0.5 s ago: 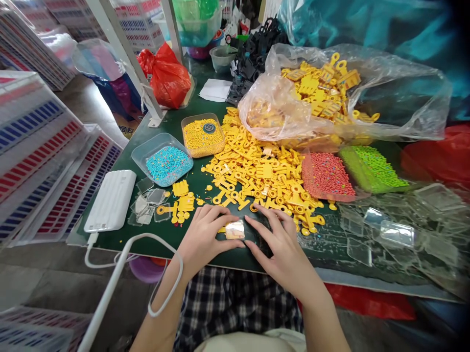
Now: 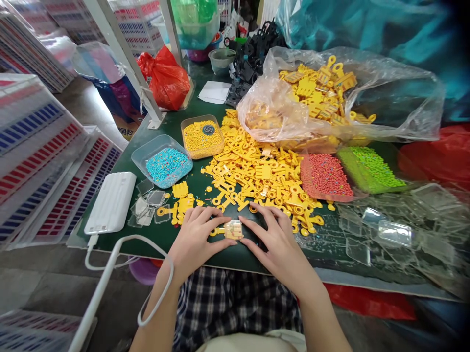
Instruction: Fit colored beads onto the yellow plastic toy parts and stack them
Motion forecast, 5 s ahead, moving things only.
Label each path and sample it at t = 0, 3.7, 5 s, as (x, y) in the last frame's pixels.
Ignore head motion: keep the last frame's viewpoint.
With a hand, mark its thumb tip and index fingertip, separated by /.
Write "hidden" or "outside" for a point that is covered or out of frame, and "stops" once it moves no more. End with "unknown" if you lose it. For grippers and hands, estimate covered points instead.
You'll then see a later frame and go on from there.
right hand: (242, 239)/(237, 219) outside/(469, 149) (259, 174)/(265, 168)

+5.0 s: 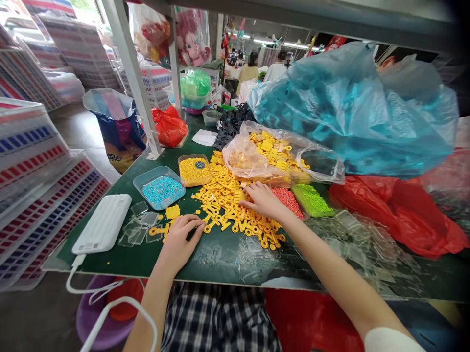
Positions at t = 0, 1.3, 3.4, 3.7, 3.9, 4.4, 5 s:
yellow plastic toy part: hidden (227, 239) (222, 225) (221, 226) (221, 226) (220, 229) (217, 225)
left hand: (203, 225)/(206, 226) (225, 243)/(223, 244) (222, 227)/(221, 229) (222, 226)/(221, 228) (222, 223)/(220, 226) (223, 228)/(221, 230) (199, 200)/(200, 202)
right hand: (239, 201)/(244, 196) (234, 245)/(230, 237) unknown

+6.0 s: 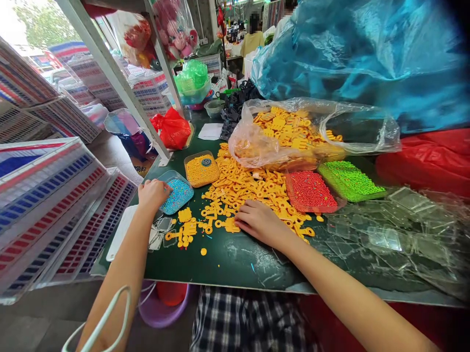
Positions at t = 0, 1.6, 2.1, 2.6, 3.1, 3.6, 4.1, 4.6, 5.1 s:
left hand: (171, 189)/(168, 190) (200, 170)/(196, 174) (214, 173)/(209, 178) (226, 217)/(226, 219) (233, 228)/(233, 228) (227, 219)/(228, 222) (228, 220)/(228, 223) (231, 219)/(231, 220) (233, 220)/(235, 220)
right hand: (234, 223)/(238, 224) (351, 202)/(350, 206) (363, 181)/(360, 181) (348, 175)/(356, 179) (248, 222)/(249, 226) (233, 219)/(235, 221) (234, 220)/(233, 221) (239, 215)/(238, 216) (252, 207)/(251, 209)

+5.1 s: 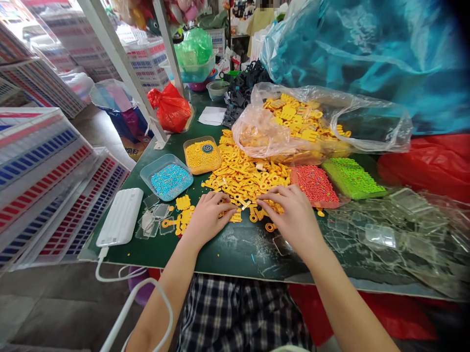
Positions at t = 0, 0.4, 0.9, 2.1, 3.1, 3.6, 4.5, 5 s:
left hand: (234, 210)/(236, 210) (230, 206)/(232, 207) (228, 207)/(230, 208) (228, 205)/(229, 206) (231, 207)/(233, 209) (229, 208)/(230, 210) (195, 162)/(189, 161) (195, 159)/(190, 160)
right hand: (258, 198)/(256, 200) (238, 216)/(239, 217) (236, 216)/(239, 218) (333, 161)/(335, 165) (303, 182)/(303, 188) (311, 177)/(312, 180) (321, 167)/(317, 174) (319, 169)/(315, 173)

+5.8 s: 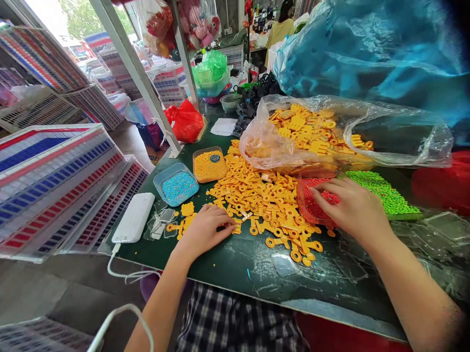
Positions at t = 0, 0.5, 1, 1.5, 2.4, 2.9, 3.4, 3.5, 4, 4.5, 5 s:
left hand: (236, 226)/(234, 229) (231, 224)/(234, 224) (179, 187)/(177, 188) (180, 184)/(176, 186) (189, 181)/(188, 185) (236, 220)/(233, 223) (235, 224)/(237, 225) (235, 224)/(238, 225) (220, 212)/(222, 213) (207, 230)/(205, 233) (208, 229)/(206, 235)
right hand: (313, 189)/(316, 195) (308, 190)/(309, 196) (295, 203)/(293, 204) (251, 252)/(255, 256) (236, 235)/(240, 240) (235, 230)/(238, 231) (240, 232)/(244, 234) (240, 232)/(244, 235) (240, 231)/(244, 234) (241, 230)/(244, 233) (247, 221)/(252, 226)

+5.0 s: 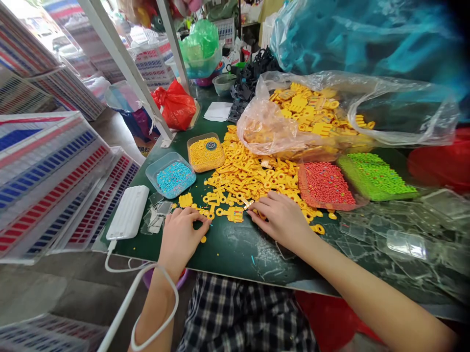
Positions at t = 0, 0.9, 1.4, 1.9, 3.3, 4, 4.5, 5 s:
clear plastic cover: hidden (291, 248) (240, 209) (237, 213) hidden hidden hidden hidden
left hand: (208, 220)/(206, 226) (293, 261)/(285, 244) (234, 217)/(234, 203) (234, 221)/(232, 208) (233, 219)/(229, 209) (215, 200)/(221, 198) (214, 203)/(221, 203) (232, 217)/(231, 208)
right hand: (249, 210)/(254, 214) (274, 185)/(277, 188) (253, 209)/(249, 205) (242, 221)/(245, 209) (231, 213)/(238, 208) (294, 134)/(294, 127) (258, 166)/(262, 162) unknown

